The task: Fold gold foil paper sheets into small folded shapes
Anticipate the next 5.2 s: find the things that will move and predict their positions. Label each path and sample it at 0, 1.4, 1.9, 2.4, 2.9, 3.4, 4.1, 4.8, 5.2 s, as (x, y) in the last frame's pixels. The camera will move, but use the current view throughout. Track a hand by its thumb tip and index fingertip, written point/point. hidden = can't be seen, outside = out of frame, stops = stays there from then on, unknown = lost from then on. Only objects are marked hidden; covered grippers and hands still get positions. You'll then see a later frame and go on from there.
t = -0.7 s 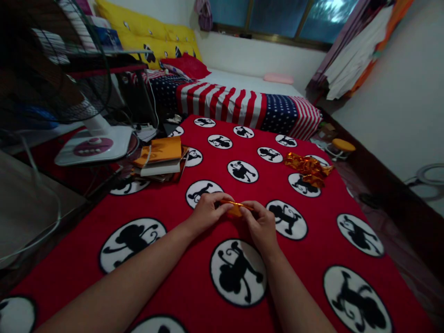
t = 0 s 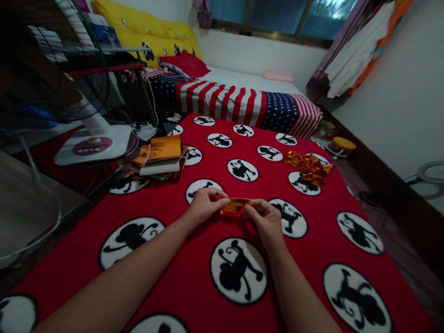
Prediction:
folded gold foil paper: (235, 203) (237, 205) (236, 204) (238, 204) (238, 207) (235, 206) (236, 213) (238, 205) (235, 201)
left hand: (232, 200)/(229, 201) (234, 202)/(230, 202) (232, 202)/(229, 202) (235, 209)/(232, 207) (234, 211)/(235, 209) (235, 204)/(235, 209) (235, 206)/(237, 210) (236, 204)/(238, 198) (232, 201)/(229, 187)
right hand: (245, 205)/(246, 206) (245, 205)/(247, 206) (244, 205)/(248, 210) (244, 206)/(248, 206) (245, 208)/(247, 208) (243, 213)/(241, 213) (245, 209)/(244, 209) (250, 207)/(247, 204) (247, 207)/(245, 205)

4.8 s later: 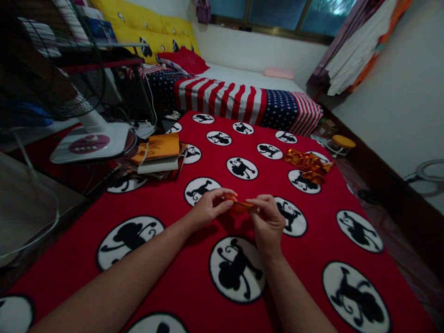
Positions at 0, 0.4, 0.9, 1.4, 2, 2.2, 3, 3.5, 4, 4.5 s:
folded gold foil paper: (237, 203) (234, 199) (228, 198) (230, 197) (231, 196) (230, 196) (231, 197) (231, 197) (231, 199) (234, 205)
left hand: (235, 203)/(237, 197) (231, 200)/(228, 185) (231, 202)/(222, 175) (233, 205)/(228, 179) (233, 207)/(234, 199) (232, 206)/(233, 199) (233, 207)/(234, 201) (233, 207)/(236, 202) stops

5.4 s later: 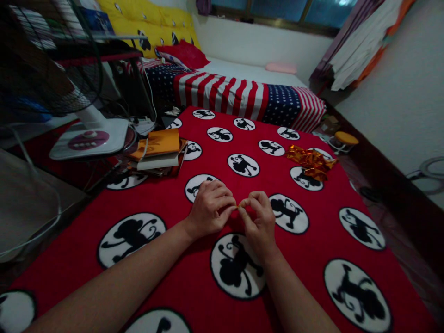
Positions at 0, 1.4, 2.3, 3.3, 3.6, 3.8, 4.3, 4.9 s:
folded gold foil paper: (235, 207) (235, 207) (234, 206) (231, 211) (231, 207) (231, 208) (235, 204) (237, 191)
left hand: (236, 206)/(236, 207) (236, 204)/(233, 205) (230, 203)/(230, 200) (232, 204)/(231, 206) (232, 199)/(229, 204) (233, 199)/(229, 205) (229, 200)/(228, 196) (225, 187)/(221, 181)
right hand: (243, 206)/(242, 210) (241, 205)/(243, 209) (244, 206)/(245, 210) (238, 207)/(242, 212) (237, 208)/(240, 207) (239, 206)/(241, 209) (247, 204)/(249, 212) (252, 204)/(252, 205)

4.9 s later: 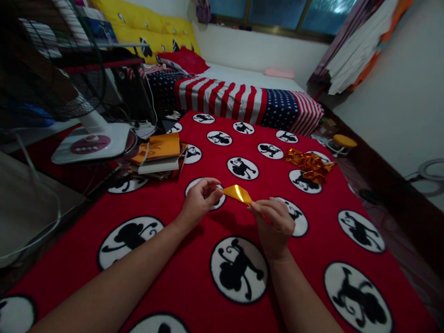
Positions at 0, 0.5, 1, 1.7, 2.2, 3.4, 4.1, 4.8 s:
folded gold foil paper: (237, 194) (229, 195) (234, 199) (236, 203) (237, 202) (234, 206) (232, 201) (232, 200)
left hand: (224, 191)/(221, 184) (234, 201)/(233, 195) (238, 206)/(235, 201) (232, 204)/(228, 206) (232, 202)/(231, 207) (224, 203)/(231, 197) (224, 202)/(229, 190) (228, 200)/(230, 188)
right hand: (252, 207)/(251, 208) (240, 212)/(253, 196) (242, 208)/(240, 211) (243, 210)/(243, 216) (245, 206)/(245, 215) (247, 211)/(248, 209) (244, 211)/(244, 205) (247, 209)/(245, 201)

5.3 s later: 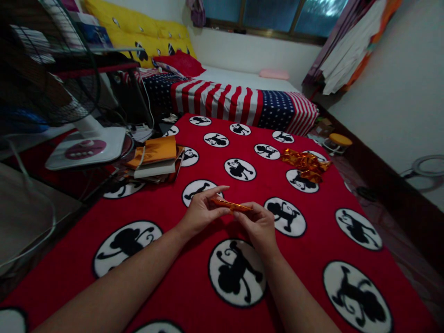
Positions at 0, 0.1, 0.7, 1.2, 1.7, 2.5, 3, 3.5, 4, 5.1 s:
folded gold foil paper: (230, 204) (231, 204) (232, 206) (232, 202) (231, 203) (233, 204) (239, 208) (237, 205) stops
left hand: (231, 211)/(229, 188) (232, 212)/(231, 197) (230, 203)/(228, 203) (229, 201)/(230, 198) (229, 206)/(232, 197) (223, 205)/(231, 200) (226, 211)/(236, 207) (224, 209)/(233, 206) (223, 208)/(230, 206) (223, 205)/(234, 198)
right hand: (234, 213)/(236, 210) (234, 213)/(236, 210) (239, 207)/(236, 208) (238, 209)/(235, 201) (237, 209)/(235, 202) (239, 209)/(238, 201) (241, 211)/(242, 201) (248, 208)/(244, 200) stops

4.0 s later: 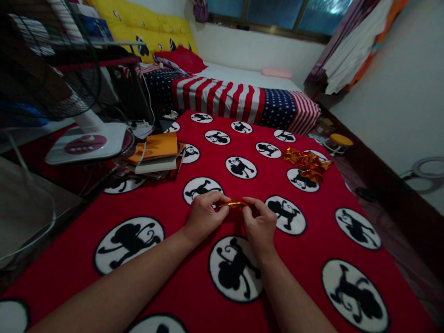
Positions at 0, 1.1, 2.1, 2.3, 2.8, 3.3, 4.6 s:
folded gold foil paper: (235, 204) (235, 202) (237, 203) (234, 203) (232, 204) (231, 210) (232, 214)
left hand: (224, 206)/(230, 204) (224, 203)/(235, 195) (224, 204)/(236, 196) (224, 203)/(235, 195) (221, 199)/(217, 205) (220, 204)/(217, 209) (221, 210)/(218, 215)
right hand: (246, 207)/(242, 201) (247, 208)/(242, 199) (250, 206)/(248, 198) (248, 207)/(245, 207) (245, 206)/(246, 214) (243, 210)/(247, 219) (245, 215)/(247, 223)

